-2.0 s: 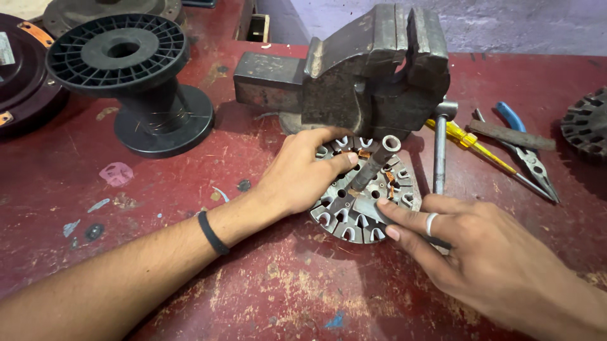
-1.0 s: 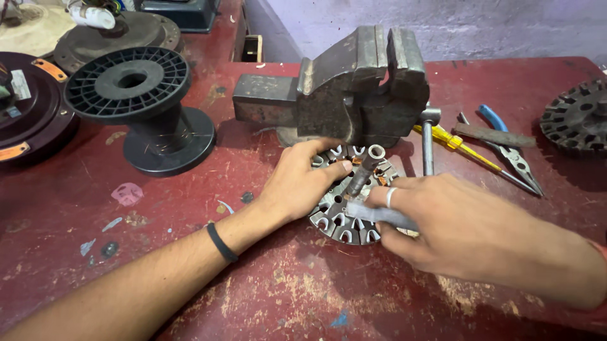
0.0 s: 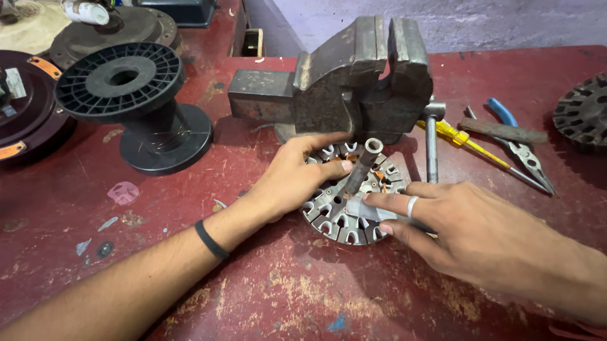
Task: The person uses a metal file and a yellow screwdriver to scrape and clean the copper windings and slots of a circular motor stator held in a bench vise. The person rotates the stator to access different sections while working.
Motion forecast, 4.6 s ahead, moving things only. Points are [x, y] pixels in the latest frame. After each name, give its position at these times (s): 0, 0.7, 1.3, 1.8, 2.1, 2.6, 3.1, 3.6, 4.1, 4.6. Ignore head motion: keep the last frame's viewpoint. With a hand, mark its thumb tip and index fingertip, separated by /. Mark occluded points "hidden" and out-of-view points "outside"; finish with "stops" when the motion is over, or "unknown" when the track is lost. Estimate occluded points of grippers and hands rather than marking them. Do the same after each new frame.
flat metal hacksaw blade piece: [391, 217] [392, 217] [391, 217] [401, 221] [400, 217] [399, 232] [396, 221] [397, 219] [394, 215] [407, 211]
right hand: [393, 238]/[365, 197] [393, 234]/[363, 199] [387, 236]/[367, 208] [398, 238]/[373, 210] [399, 237]/[373, 206] [391, 243]/[373, 211] [395, 240]/[377, 215] [392, 235]/[368, 207] [398, 231]/[373, 206] [406, 231]/[373, 203]

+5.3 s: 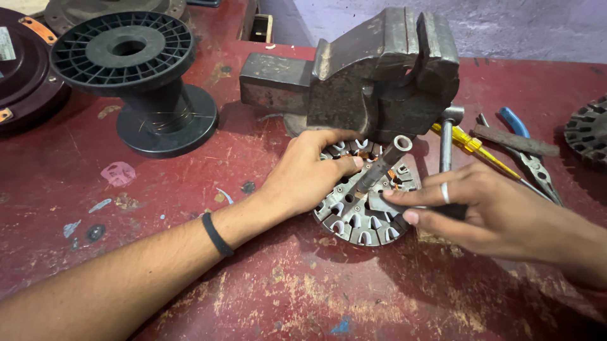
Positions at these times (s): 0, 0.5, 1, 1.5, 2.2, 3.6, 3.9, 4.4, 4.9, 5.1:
flat metal hacksaw blade piece: [417, 207] [414, 217] [405, 221] [416, 223] [403, 225] [409, 224] [410, 223] [489, 182] [524, 198] [534, 202]
left hand: [356, 163]/[355, 133] [357, 162]/[354, 135] [356, 163]/[352, 135] [357, 161]/[354, 134] [355, 163]/[353, 136] [355, 163]/[353, 134] [355, 161]/[355, 133] [356, 162]/[357, 133] [339, 129]/[354, 148] [340, 132]/[355, 149]
right hand: [417, 224]/[389, 198] [407, 237]/[379, 212] [404, 234]/[374, 205] [415, 241]/[387, 213] [408, 243]/[380, 207] [394, 237]/[376, 205] [383, 234]/[359, 200] [473, 195]/[444, 168] [517, 185]/[521, 177] [513, 208]/[517, 178]

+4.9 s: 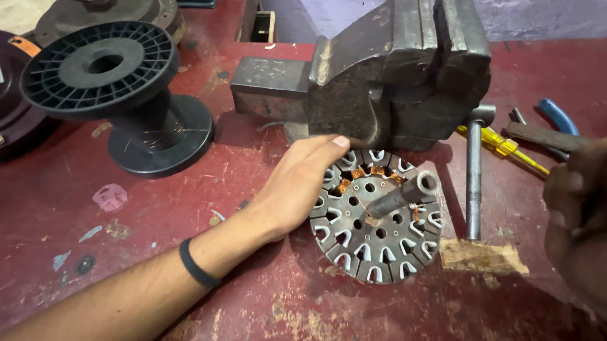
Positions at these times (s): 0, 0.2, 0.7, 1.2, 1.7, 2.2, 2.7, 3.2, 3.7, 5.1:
flat metal hacksaw blade piece: [577, 212] [582, 209] [564, 188] outside hidden [448, 319] [577, 262] [561, 252] stops
yellow screwdriver: [521, 157] [521, 157] [521, 157] [521, 157] [521, 157] [521, 157] [521, 157] [521, 162] [549, 152] [497, 304]
left hand: [343, 141]/[362, 159] [344, 143]/[363, 161] [353, 154]/[368, 151] [368, 232]/[375, 134] [349, 169]/[371, 154] [367, 181]/[371, 149] [365, 173]/[366, 145] [363, 174]/[367, 148] [361, 175]/[366, 148] [365, 185]/[366, 150]
right hand: [562, 194]/[567, 185] [557, 221]/[563, 187] [579, 168]/[541, 164] [601, 142]/[590, 123] [462, 284]/[451, 252] [427, 283]/[383, 246] [517, 248]/[533, 221] [560, 181]/[566, 168] [599, 183]/[599, 170] [411, 253]/[426, 254]

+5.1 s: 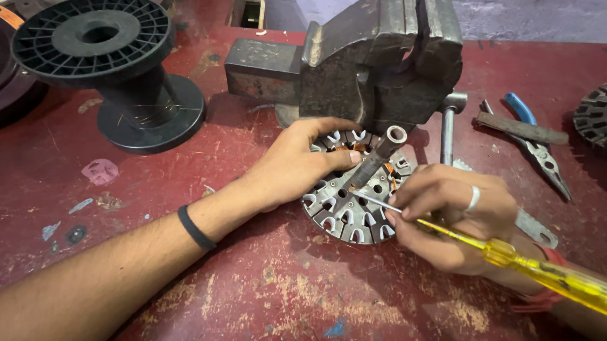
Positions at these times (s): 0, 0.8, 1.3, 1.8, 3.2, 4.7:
yellow screwdriver: [469, 241] [506, 252] [506, 259] [502, 253] [493, 269] [506, 249]
right hand: [396, 217]/[410, 217] [392, 214]/[402, 206] [392, 215]/[410, 214] [393, 219]/[408, 216] [390, 223]/[401, 220] [399, 217]/[411, 215]

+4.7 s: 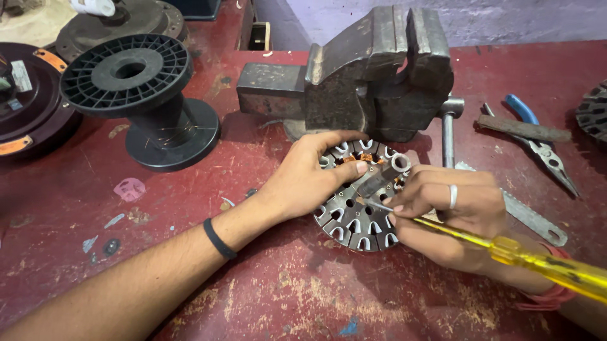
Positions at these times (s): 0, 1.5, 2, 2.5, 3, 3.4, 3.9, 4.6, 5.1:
yellow screwdriver: [474, 240] [479, 219] [478, 209] [483, 226] [475, 226] [478, 230] [476, 240] stops
right hand: [400, 221]/[410, 219] [400, 216]/[417, 217] [403, 213]/[416, 213] [401, 220]/[417, 216] [399, 217]/[422, 215] [396, 220]/[414, 219] [399, 223]/[420, 221] [397, 224]/[413, 221] [398, 220]/[414, 222]

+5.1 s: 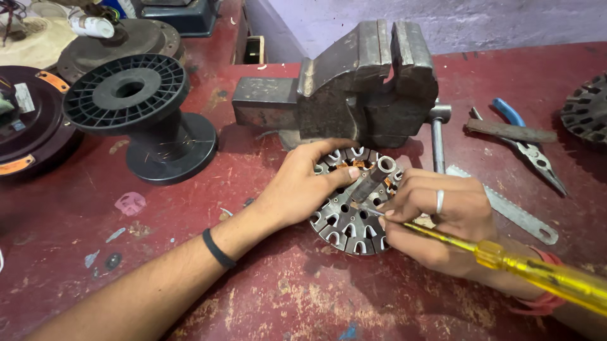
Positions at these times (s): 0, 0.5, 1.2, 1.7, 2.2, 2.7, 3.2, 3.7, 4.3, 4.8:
yellow screwdriver: [460, 243] [471, 238] [467, 241] [470, 243] [461, 241] [469, 252] [462, 246] [457, 243] [461, 247] [468, 249]
left hand: [354, 172]/[353, 144] [352, 210]/[349, 138] [349, 253]/[351, 138] stops

